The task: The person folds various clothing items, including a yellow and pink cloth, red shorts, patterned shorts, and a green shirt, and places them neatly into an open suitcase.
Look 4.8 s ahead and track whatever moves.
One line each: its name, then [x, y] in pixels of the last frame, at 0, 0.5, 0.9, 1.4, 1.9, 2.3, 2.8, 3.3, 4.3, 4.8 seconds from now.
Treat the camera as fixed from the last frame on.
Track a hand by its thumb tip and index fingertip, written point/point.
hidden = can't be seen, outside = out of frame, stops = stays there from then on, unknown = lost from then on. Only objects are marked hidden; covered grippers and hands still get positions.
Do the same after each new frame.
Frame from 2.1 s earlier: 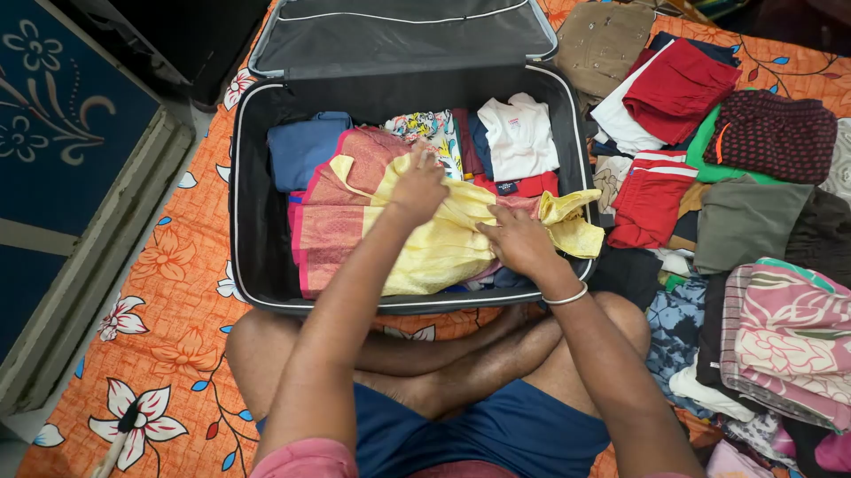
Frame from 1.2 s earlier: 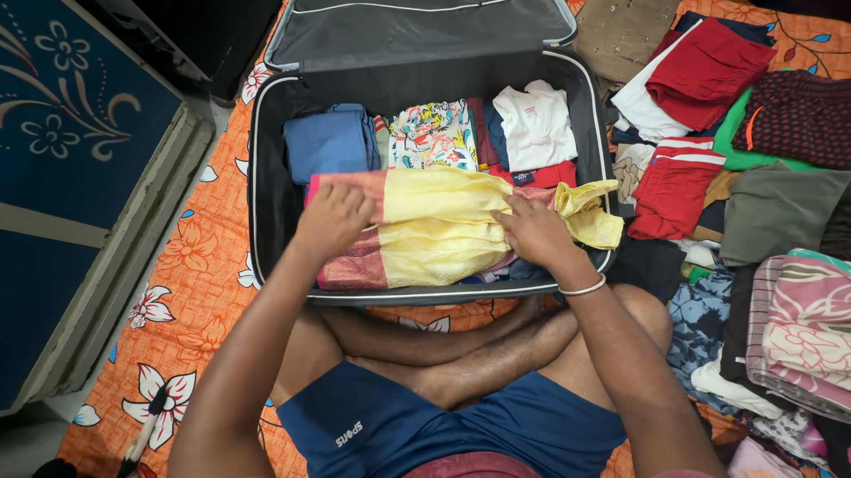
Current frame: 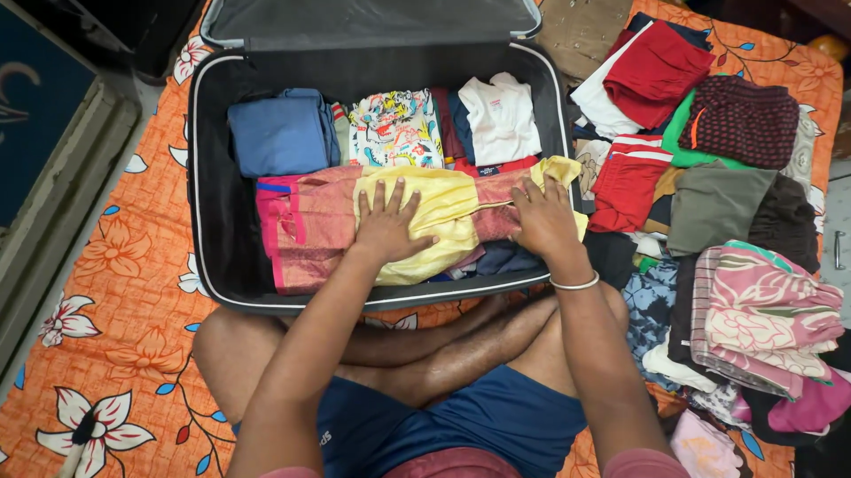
yellow and pink dress: [423, 223] [423, 217] [419, 215] [388, 174] [379, 163] [379, 188] [376, 185] stops
left hand: [436, 241]/[416, 191] [407, 253]/[422, 203] [380, 247]/[386, 213] [300, 185]/[294, 173] [318, 225]/[318, 205] [341, 230]/[326, 215] [464, 210]/[467, 178] [452, 194]/[454, 179] [438, 199]/[440, 169] [439, 199]/[442, 169]
right hand: [512, 234]/[514, 188] [524, 206]/[525, 181] [529, 199]/[533, 177] [531, 148]/[522, 131] [512, 177]/[507, 151] [510, 207]/[501, 173] [518, 201]/[510, 174] [482, 203]/[474, 175] [499, 212]/[513, 221] [511, 182]/[536, 163]

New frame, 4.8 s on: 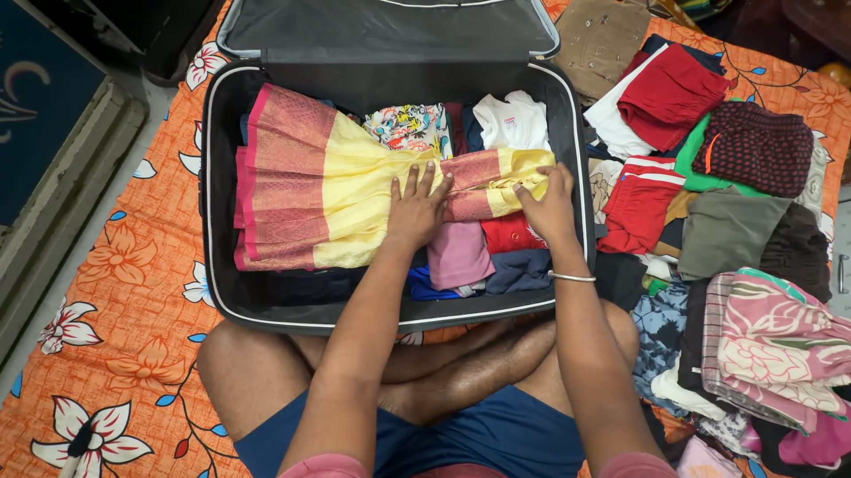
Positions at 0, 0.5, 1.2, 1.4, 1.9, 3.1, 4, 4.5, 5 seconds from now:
yellow and pink dress: [378, 190] [371, 187] [409, 203] [403, 203] [390, 201] stops
left hand: [445, 203]/[450, 174] [445, 203]/[449, 174] [491, 231]/[498, 203] [491, 233]/[494, 202] [477, 242]/[479, 212] [473, 268]/[454, 260] [464, 259]/[453, 207] [471, 246]/[451, 195] [459, 238]/[440, 197]
right hand: [518, 189]/[542, 171] [511, 188]/[553, 157] [584, 177]/[585, 176] [546, 184]/[549, 180] [434, 225]/[435, 200] [462, 222]/[468, 187] [492, 194]/[501, 171] [494, 199]/[515, 173] [481, 215]/[504, 176]

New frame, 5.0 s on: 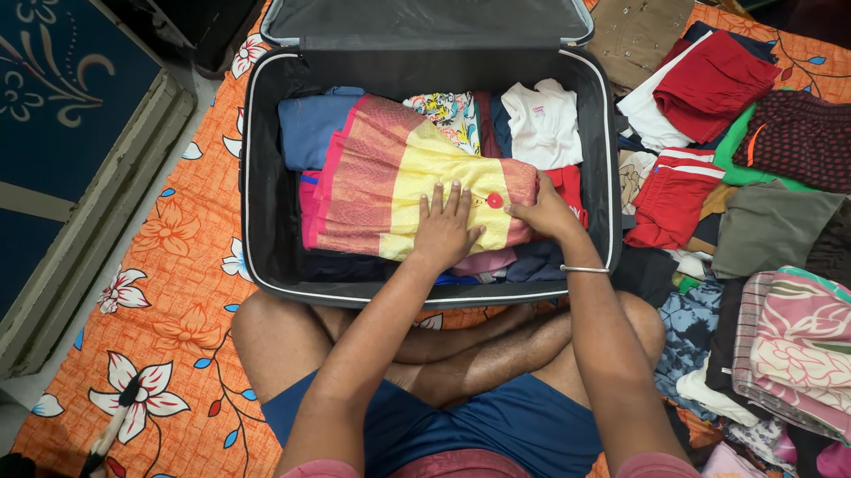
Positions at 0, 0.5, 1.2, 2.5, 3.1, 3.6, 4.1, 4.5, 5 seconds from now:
yellow and pink dress: [415, 186] [463, 185] [443, 184] [447, 180] [467, 175] [489, 181] [492, 186] [458, 157] [415, 142]
left hand: [483, 228]/[465, 187] [512, 222]/[500, 186] [487, 241]/[486, 211] [471, 196]/[457, 212] [428, 187]/[453, 179] [457, 201]/[475, 196] [465, 198]/[474, 176] [435, 167]/[435, 146] [391, 147]/[391, 136]
right hand: [507, 207]/[533, 168] [558, 193]/[583, 152] [482, 215]/[486, 187] [488, 216]/[492, 181] [511, 195]/[511, 152] [518, 188]/[513, 161] [514, 185]/[511, 161] [516, 179]/[523, 162] [515, 179]/[517, 167]

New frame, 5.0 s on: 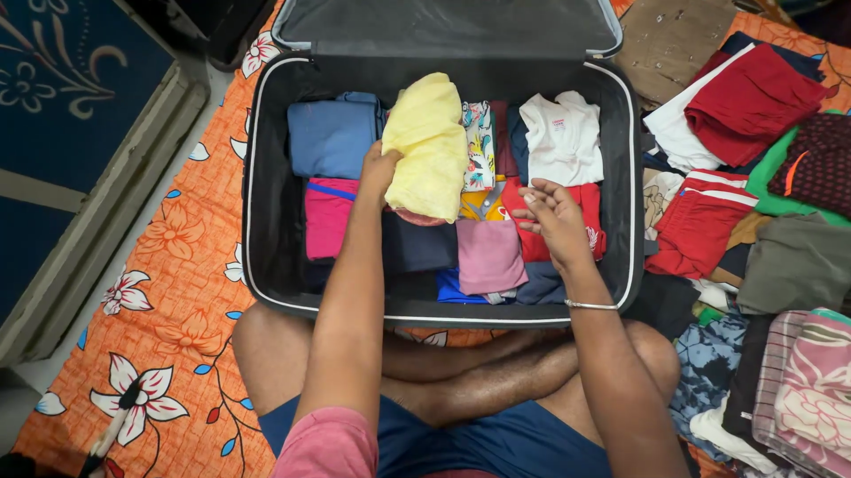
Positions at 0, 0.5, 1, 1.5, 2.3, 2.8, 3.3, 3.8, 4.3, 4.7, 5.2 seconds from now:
red shorts with side stripes: [698, 223] [698, 223] [698, 223] [698, 223] [698, 223] [708, 207] [819, 268] [533, 336] [496, 357] [494, 342] [483, 357]
left hand: [400, 154]/[400, 141] [395, 150]/[372, 134] [469, 167]/[441, 105] [460, 168]/[444, 107] [435, 282]/[424, 239] [423, 278]/[407, 244] [425, 281]/[409, 247] [451, 310]/[447, 267] [506, 371]/[501, 301] [484, 374]/[474, 323] [491, 380]/[483, 331]
right hand: [531, 199]/[533, 184] [526, 200]/[527, 186] [524, 204]/[526, 191] [511, 216]/[512, 202] [583, 221]/[588, 206] [673, 232]/[694, 223] outside [641, 318]/[622, 273] [534, 309]/[543, 291] [475, 414]/[510, 323] [458, 422]/[501, 341]

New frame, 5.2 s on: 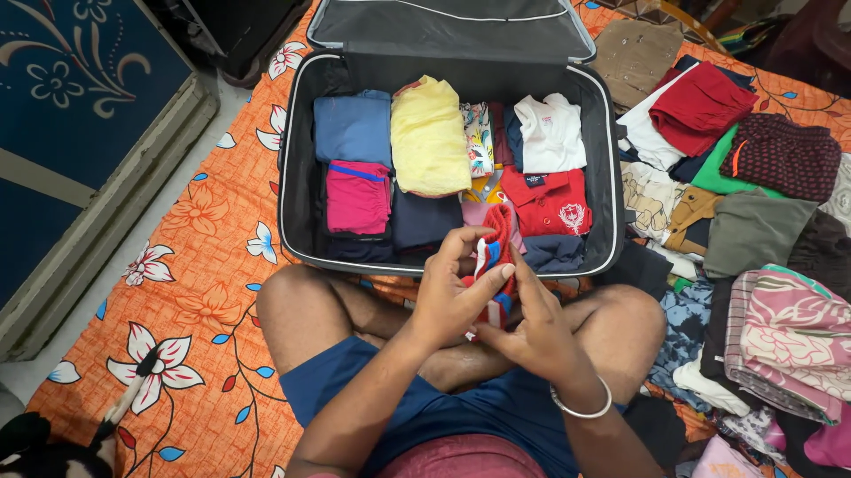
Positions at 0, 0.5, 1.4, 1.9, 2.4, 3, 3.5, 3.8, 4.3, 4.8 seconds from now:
red shorts with side stripes: [495, 263] [521, 283] [484, 270] [488, 179] [490, 213] [476, 215] [465, 215] [465, 215] [458, 220] [472, 206]
left hand: [504, 270]/[495, 237] [446, 237]/[441, 226] [479, 242]/[479, 226] [431, 79]/[424, 65] [403, 215]/[405, 200] [405, 243]/[410, 225] [413, 234]/[402, 224] [406, 232]/[402, 226] [404, 241]/[401, 233] [399, 207]/[397, 196]
right hand: [475, 324]/[510, 245] [625, 250]/[609, 248] [499, 295]/[496, 277] [623, 186]/[619, 174] [604, 261]/[586, 240] [531, 186]/[534, 170] [495, 178]/[504, 156] [496, 185]/[490, 169] [488, 186]/[474, 166] [550, 196]/[548, 182]

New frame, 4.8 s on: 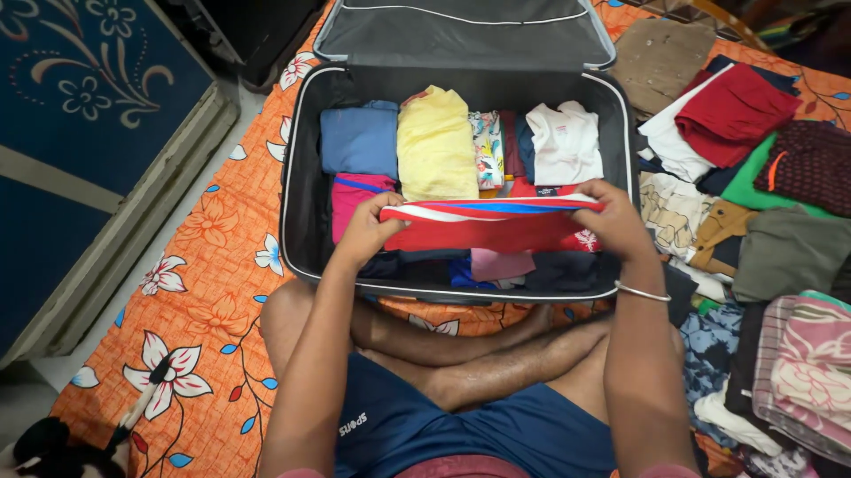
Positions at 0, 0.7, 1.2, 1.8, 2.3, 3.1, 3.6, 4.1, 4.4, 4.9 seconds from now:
red shorts with side stripes: [485, 223] [493, 234] [494, 229] [509, 225] [509, 229] [516, 225] [480, 235] [467, 235] [461, 234] [495, 207]
left hand: [408, 224]/[406, 212] [440, 207]/[426, 208] [441, 215]/[433, 208] [454, 223]/[457, 219] [456, 225]/[461, 221] [465, 248]/[469, 231] [445, 228]/[450, 214] [413, 210]/[417, 196] [411, 207]/[414, 192] [405, 194]/[407, 179]
right hand: [573, 211]/[571, 196] [548, 220]/[575, 197] [558, 220]/[577, 201] [482, 225]/[482, 202] [477, 238]/[478, 221] [476, 241]/[479, 213] [493, 240]/[495, 225] [515, 255]/[518, 243] [516, 253]/[514, 242] [590, 205]/[589, 193]

